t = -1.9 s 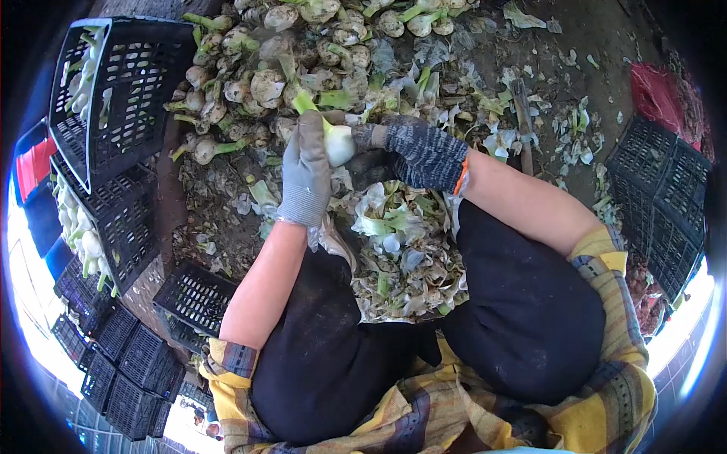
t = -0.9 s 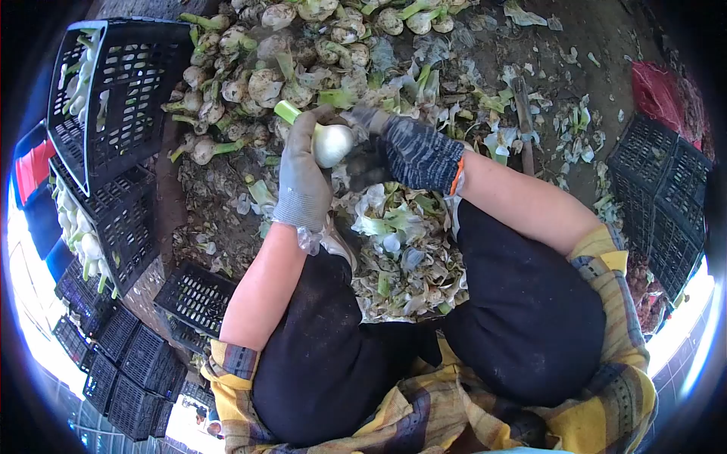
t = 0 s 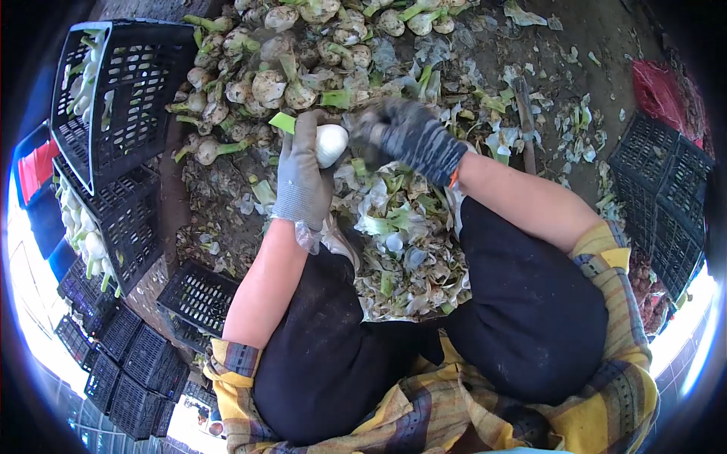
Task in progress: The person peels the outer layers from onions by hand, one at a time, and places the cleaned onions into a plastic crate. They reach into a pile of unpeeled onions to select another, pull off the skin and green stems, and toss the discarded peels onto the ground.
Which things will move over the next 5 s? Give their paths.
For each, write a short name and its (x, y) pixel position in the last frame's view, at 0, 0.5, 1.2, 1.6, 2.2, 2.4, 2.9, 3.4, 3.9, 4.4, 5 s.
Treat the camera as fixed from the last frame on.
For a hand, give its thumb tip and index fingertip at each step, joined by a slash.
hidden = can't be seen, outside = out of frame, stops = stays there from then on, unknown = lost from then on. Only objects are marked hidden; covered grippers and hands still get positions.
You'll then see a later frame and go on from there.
onion with green stem: (421, 24) (421, 24) (421, 24) (421, 25) (329, 124) (335, 130) (337, 136) (338, 135) (337, 124) (347, 126) (347, 128)
left hand: (307, 118)/(322, 116) (306, 119)/(320, 113) (304, 116)/(319, 105) (317, 115)/(328, 106) (302, 107)/(322, 97) (317, 118)/(316, 98) (317, 120)/(325, 107) (312, 115)/(330, 108) (342, 116)/(333, 107) (318, 115)/(340, 117) (328, 118)/(343, 114)
right hand: (362, 127)/(367, 132) (377, 108)/(351, 123) outside (445, 29)/(442, 18) (360, 94)/(352, 103) (347, 118)/(346, 125) (354, 132)/(363, 135) (356, 132)/(358, 130) (367, 117)/(372, 119) (372, 117)/(367, 123) (378, 119)/(371, 116)

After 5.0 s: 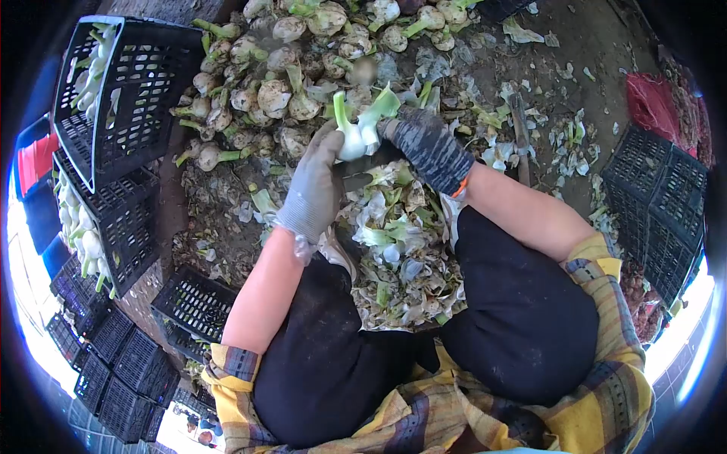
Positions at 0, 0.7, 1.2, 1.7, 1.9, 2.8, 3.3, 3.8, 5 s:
onion with green stem: (351, 141) (315, 151) (345, 164) (348, 158) (325, 149) (346, 156) (348, 153) (327, 158) (314, 154)
left hand: (335, 130)/(348, 127) (284, 125)/(322, 129) (326, 132)/(352, 131) (331, 130)/(333, 125) (304, 125)/(319, 121) (336, 136)/(346, 136) (330, 127)/(334, 124) (305, 129)/(324, 124) (296, 133)/(315, 127)
right hand: (382, 133)/(375, 130) (411, 113)/(386, 139) (358, 151)/(351, 158) (369, 150)/(372, 145) (387, 122)/(383, 133) (357, 150)/(351, 158) (366, 153)/(366, 153) (368, 137)/(356, 144) (378, 150)/(374, 137)

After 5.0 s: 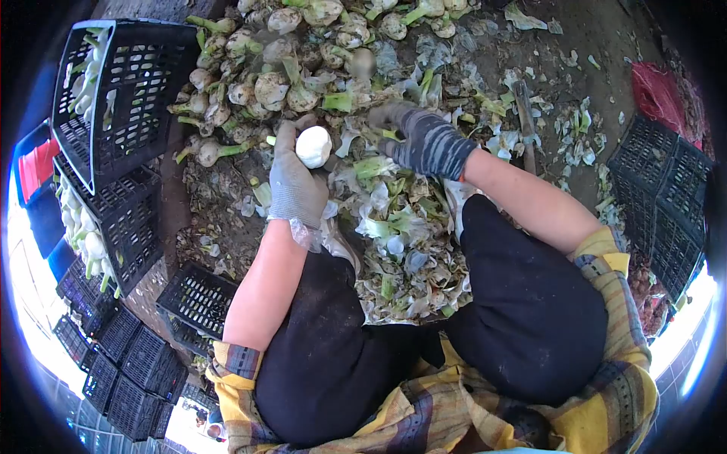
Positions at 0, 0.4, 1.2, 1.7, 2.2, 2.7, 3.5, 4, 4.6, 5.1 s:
onion with green stem: (312, 145) (399, 94) hidden hidden hidden hidden hidden hidden hidden hidden
small onion with green stem: (443, 27) (443, 27) (455, 16) (344, 124) (342, 146) (344, 149) (350, 132) (350, 136) (344, 141) (331, 147)
left hand: (293, 125)/(312, 118) (341, 125)/(327, 99) (328, 118)/(335, 113) (316, 110)/(331, 102) (320, 123)/(337, 118) (320, 120)/(343, 120) (340, 121)/(353, 121) (334, 124)/(354, 123) (330, 119)/(346, 115) (310, 120)/(336, 122)
right hand: (378, 140)/(373, 127) (408, 54)/(387, 72) (443, 26)/(450, 15) (356, 109)/(352, 100) (348, 141)/(350, 136) (363, 146)/(358, 138) (374, 125)/(377, 125) (376, 127)/(375, 130) (378, 129)/(364, 134) (365, 136)/(373, 126)

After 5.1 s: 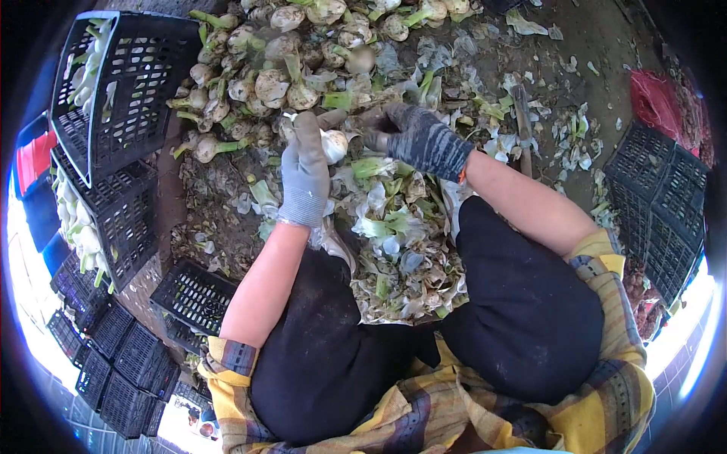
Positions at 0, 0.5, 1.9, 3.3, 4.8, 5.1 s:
left hand: (311, 117)/(336, 120) (332, 128)/(344, 117) (307, 122)/(317, 112) (301, 122)/(322, 127) (328, 123)/(329, 112) (319, 123)/(322, 115)
right hand: (365, 135)/(373, 126) (359, 146)/(353, 141) (380, 102)/(374, 109) (360, 196)/(351, 180) (424, 20)/outside (427, 18)/(417, 1)

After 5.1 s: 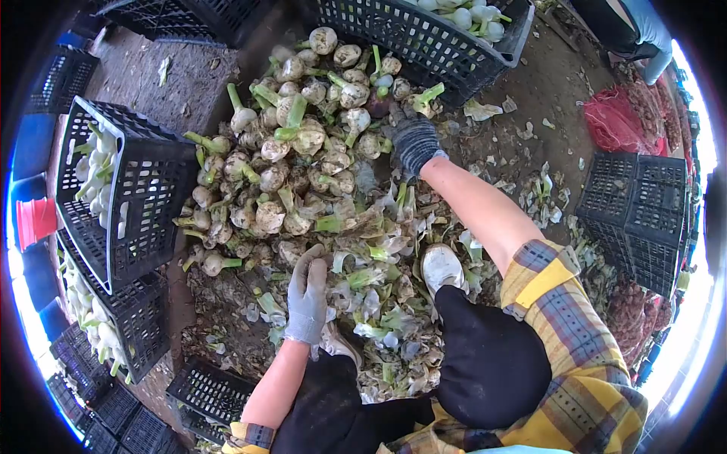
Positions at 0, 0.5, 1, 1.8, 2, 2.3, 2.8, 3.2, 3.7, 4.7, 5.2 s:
onion with thick green stem: (398, 116) (330, 246) (330, 267) (339, 266) (341, 266) (336, 267) (345, 268) (342, 271) (336, 268) (336, 278) (332, 273)
left hand: (319, 262)/(319, 250) (308, 250)/(313, 231) (323, 265)/(314, 244) (322, 262)/(331, 249) (321, 261)/(333, 253) (332, 264)/(333, 253) (329, 265)/(344, 257) (326, 265)/(340, 258) (320, 260)/(331, 250) (323, 260)/(329, 249) (317, 268)/(321, 255)
right hand: (394, 135)/(384, 118) (356, 228)/(335, 222) (350, 258)/(341, 260) (364, 262)/(363, 259) (363, 261)/(363, 261) (362, 256)/(361, 260) (365, 248)/(358, 258) (366, 249)/(357, 260) (373, 248)/(361, 249) (356, 274)/(350, 269) (379, 230)/(371, 224)

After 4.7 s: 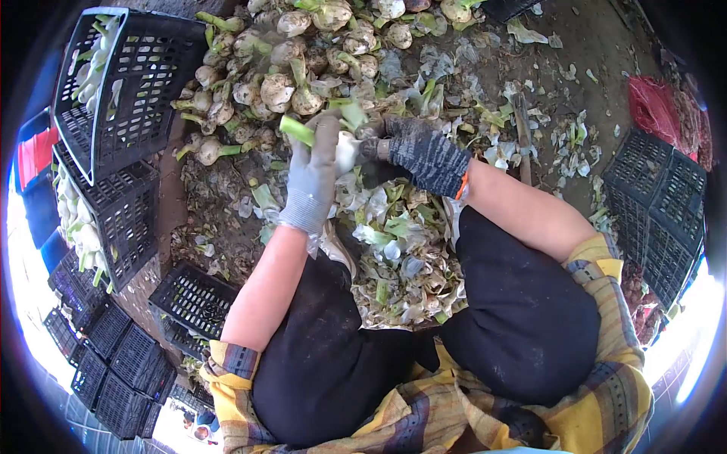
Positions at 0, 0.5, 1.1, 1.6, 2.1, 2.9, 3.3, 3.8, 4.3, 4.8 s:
onion with thick green stem: (342, 151) (338, 146) (332, 156) (323, 159) (319, 157) (323, 159) (327, 157) hidden hidden hidden
onion with long pale stem: (307, 99) (307, 99) (307, 99) (307, 99) (307, 99) (307, 99) (307, 99) (307, 99) (297, 100) (309, 149)
left hand: (329, 119)/(339, 115) (321, 135)/(328, 123) (309, 125)/(329, 128) (304, 132)/(314, 128) (291, 127)/(317, 131) (296, 130)/(320, 133) (318, 134)/(325, 129) (287, 125)/(302, 116) (281, 142)/(288, 133) (276, 129)/(306, 124)
right hand: (368, 144)/(361, 140) (402, 104)/(393, 98) (352, 154)/(356, 150) (364, 151)/(347, 122) (355, 176)/(354, 175) (362, 159)/(359, 149) (357, 128)/(334, 141) outside (296, 79)/(299, 52) (329, 110)/(324, 95)

